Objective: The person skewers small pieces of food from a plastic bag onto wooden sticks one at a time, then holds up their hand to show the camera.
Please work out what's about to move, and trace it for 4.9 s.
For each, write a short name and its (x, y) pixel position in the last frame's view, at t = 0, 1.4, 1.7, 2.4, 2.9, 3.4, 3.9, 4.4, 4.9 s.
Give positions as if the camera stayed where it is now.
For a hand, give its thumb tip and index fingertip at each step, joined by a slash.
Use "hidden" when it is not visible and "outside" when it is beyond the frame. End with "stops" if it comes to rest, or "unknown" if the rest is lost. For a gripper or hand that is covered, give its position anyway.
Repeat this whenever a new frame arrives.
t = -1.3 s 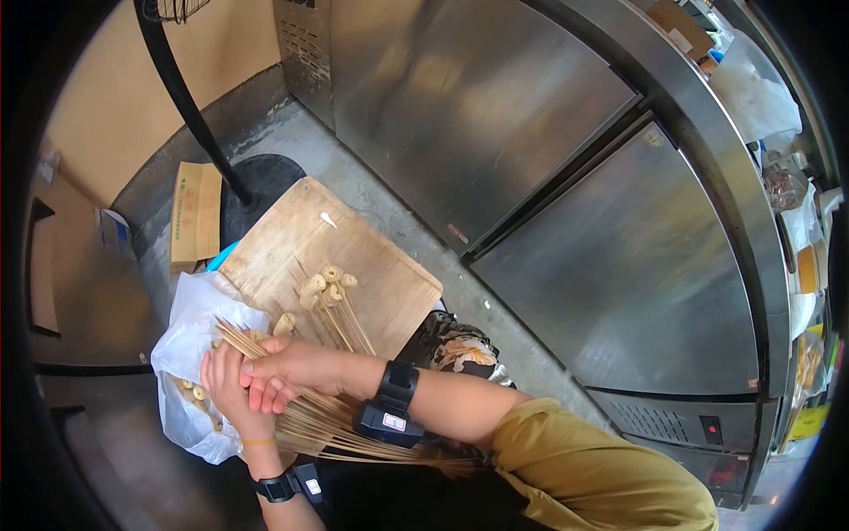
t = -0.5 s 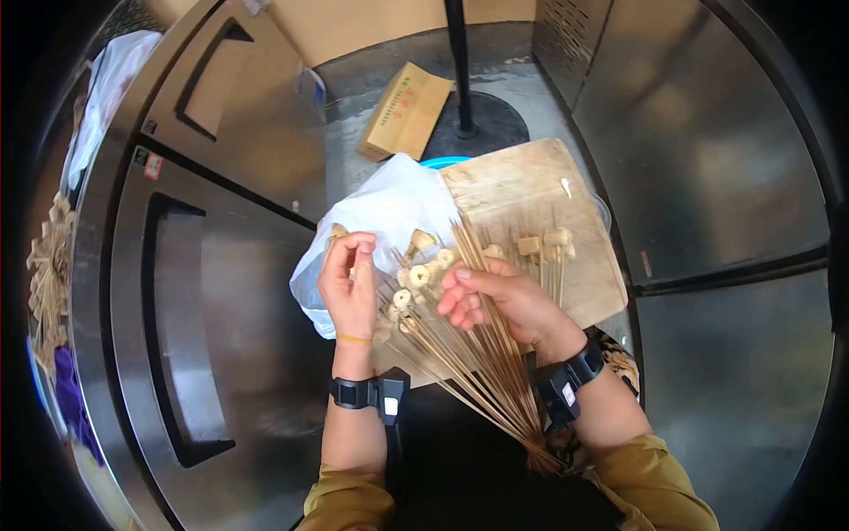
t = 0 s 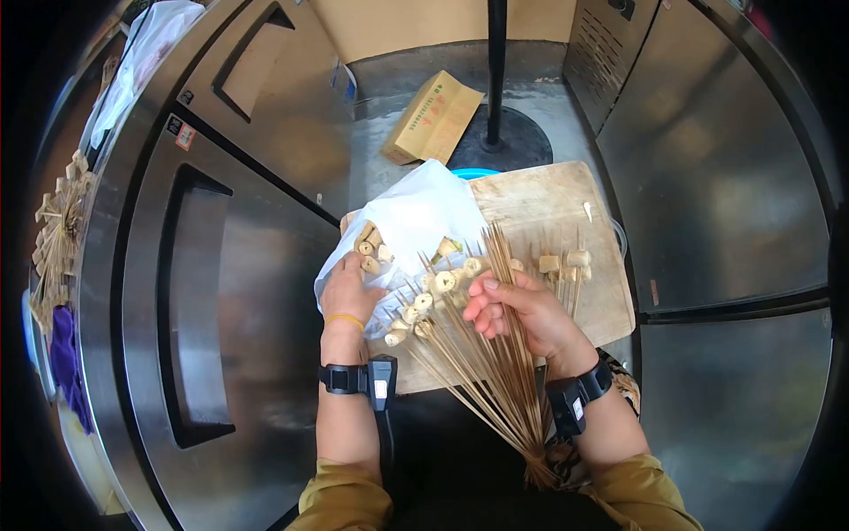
bundle of wooden skewers: (501, 372) (492, 371) (493, 371) (499, 368) (491, 361) (490, 362) (472, 375) (477, 370) (485, 371)
pale round food piece: hidden hidden hidden (370, 260) (413, 269) (419, 253) (435, 253) (425, 237) (436, 242)
pale round food piece: hidden hidden hidden (387, 273) (420, 291) (427, 282) (436, 282) (421, 269) hidden
left hand: (379, 290)/(363, 264) (364, 291)/(362, 280) (403, 288)/(396, 274) (383, 262)/(381, 257) (399, 260)/(417, 238) (424, 253)/(435, 234) (431, 259)/(448, 229) (411, 237)/(430, 220) (429, 243)/(437, 231)
right hand: (489, 280)/(474, 293) (488, 278)/(473, 289) (490, 279)/(476, 284) (500, 276)/(486, 278) (490, 283)/(483, 283) (481, 289)/(479, 287) (471, 295)/(469, 301) stops

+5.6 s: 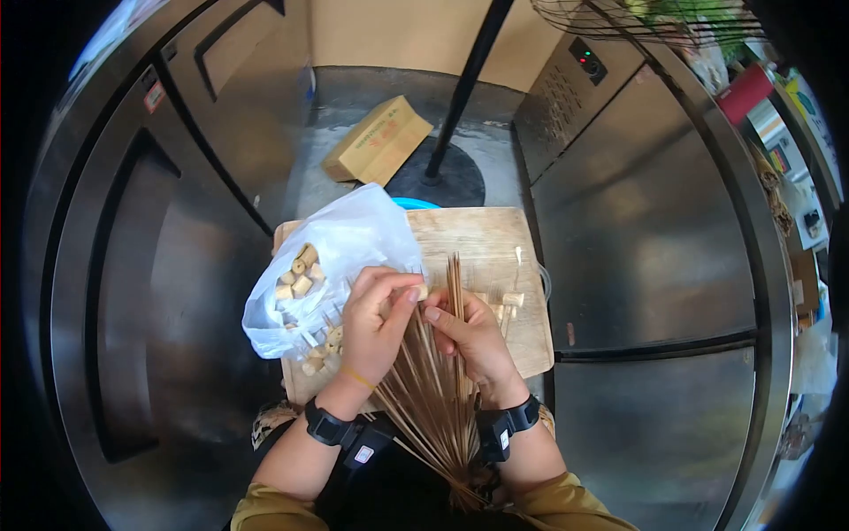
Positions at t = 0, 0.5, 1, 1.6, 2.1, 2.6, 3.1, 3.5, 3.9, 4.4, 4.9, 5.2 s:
bundle of wooden skewers: (431, 396) (450, 387) (448, 381) (449, 396) (425, 389) (425, 389) (423, 389) (422, 389) (424, 387) (437, 393) (432, 398) (422, 395)
pale round food piece: hidden (397, 295) (385, 281) (399, 278) (393, 265) (394, 266) (392, 263) (389, 262) (399, 267) (430, 297) (441, 296) hidden
left hand: (411, 297)/(414, 283) (397, 298)/(397, 256) (387, 278)/(385, 259) (386, 281)/(387, 263) (387, 273)/(390, 250) (387, 272)/(389, 250) (392, 273)/(390, 246) (387, 273)/(386, 248) (399, 275)/(399, 255) (423, 303)/(431, 287) (430, 304)/(437, 285) (358, 266)/(366, 261)
right hand: (429, 308)/(425, 309) (446, 307)/(427, 328) (449, 303)/(439, 320) (428, 317)/(424, 313) (427, 314)/(429, 317) (421, 323)/(425, 324) (415, 322)/(417, 326) (415, 321)/(418, 327) (418, 321)/(422, 327) (432, 312)/(435, 313) (474, 315)/(458, 343) (439, 309)/(416, 334)

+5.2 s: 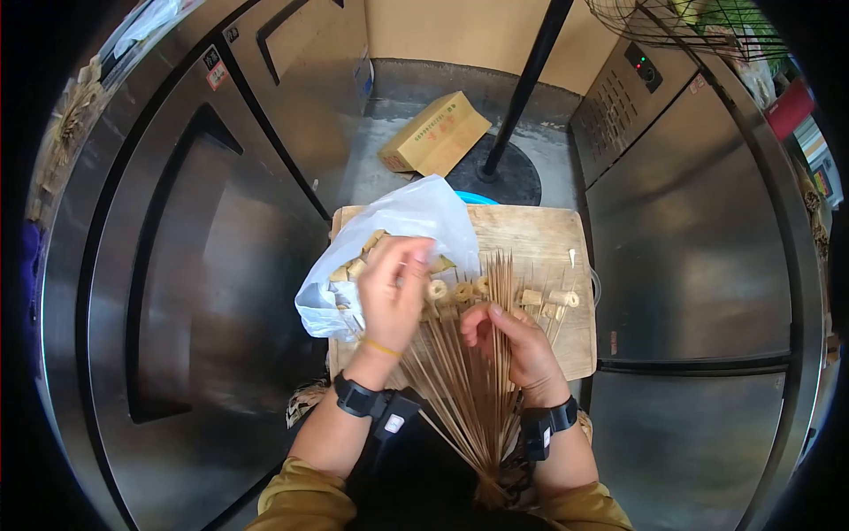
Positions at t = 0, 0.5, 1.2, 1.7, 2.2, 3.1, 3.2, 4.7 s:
bundle of wooden skewers: (471, 385) (472, 389) (485, 390) (473, 390) (453, 385) (461, 382) (463, 381) (468, 389)
pale round food piece: hidden hidden hidden hidden (347, 279) (412, 251) (422, 245) (467, 293)
left hand: (422, 252)/(430, 248) (346, 296)/(338, 288) (348, 308)/(342, 302) (345, 316)/(342, 308) (350, 291)/(344, 275) (399, 250)/(405, 236) (411, 248)/(419, 230) (462, 304)/(465, 286)
right hand: (497, 302)/(472, 324) (497, 303)/(470, 318) (490, 305)/(486, 305) (488, 306)/(486, 311) (480, 310)/(478, 311) (463, 321)/(463, 317) (462, 323)/(462, 319) (466, 313)/(463, 314)

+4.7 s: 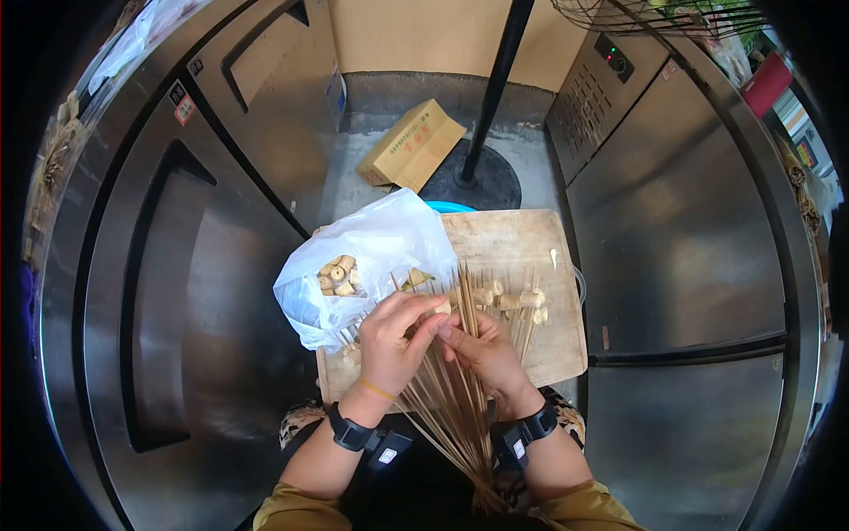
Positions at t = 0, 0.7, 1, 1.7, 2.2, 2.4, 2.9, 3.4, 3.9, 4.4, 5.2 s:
pale round food piece: (442, 307) (470, 312) (442, 309) (437, 309) (434, 308) (440, 307) hidden hidden hidden hidden hidden
pale round food piece: hidden hidden (355, 278) (409, 268) (413, 272) (429, 284) (450, 306) (461, 301) (434, 306) (437, 306) hidden
left hand: (438, 317)/(439, 300) (345, 291)/(344, 287) (358, 285)/(359, 274) (408, 278)/(411, 252) (414, 289)/(414, 262) (426, 298)/(429, 272) (448, 314)/(448, 293) (446, 315)/(451, 297) (328, 279)/(326, 276) (341, 296)/(326, 280) (370, 275)/(379, 256)
right hand: (443, 326)/(441, 327) (499, 320)/(488, 321) (475, 331)/(469, 327) (444, 339)/(444, 340) (441, 336)/(434, 333) (446, 333)/(437, 328) (452, 329)/(449, 325) (506, 327)/(495, 343) (458, 328)/(451, 344) (460, 329)/(456, 341) (439, 335)/(430, 335)

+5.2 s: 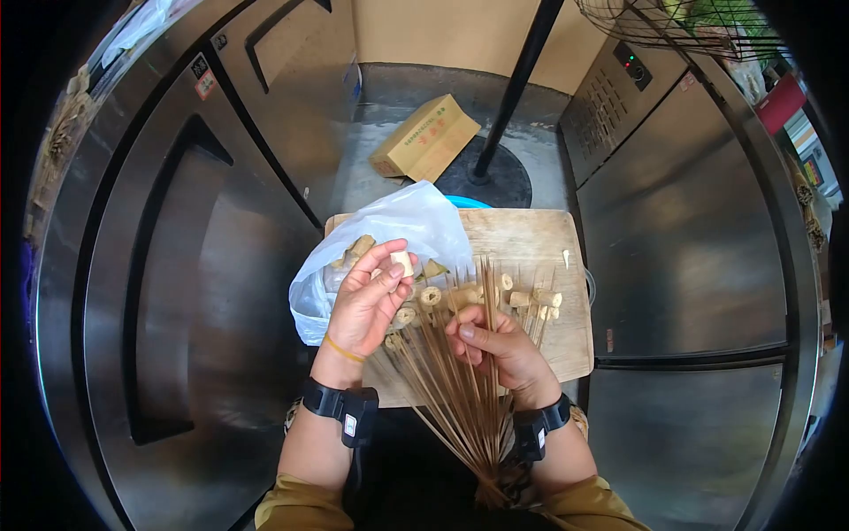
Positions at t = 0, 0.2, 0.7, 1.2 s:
pale round food piece: (401, 263) (410, 262) (422, 263) (427, 268)
left hand: (394, 265)/(403, 246) (399, 263)/(411, 242) (408, 263)/(423, 245) (419, 270)/(432, 255)

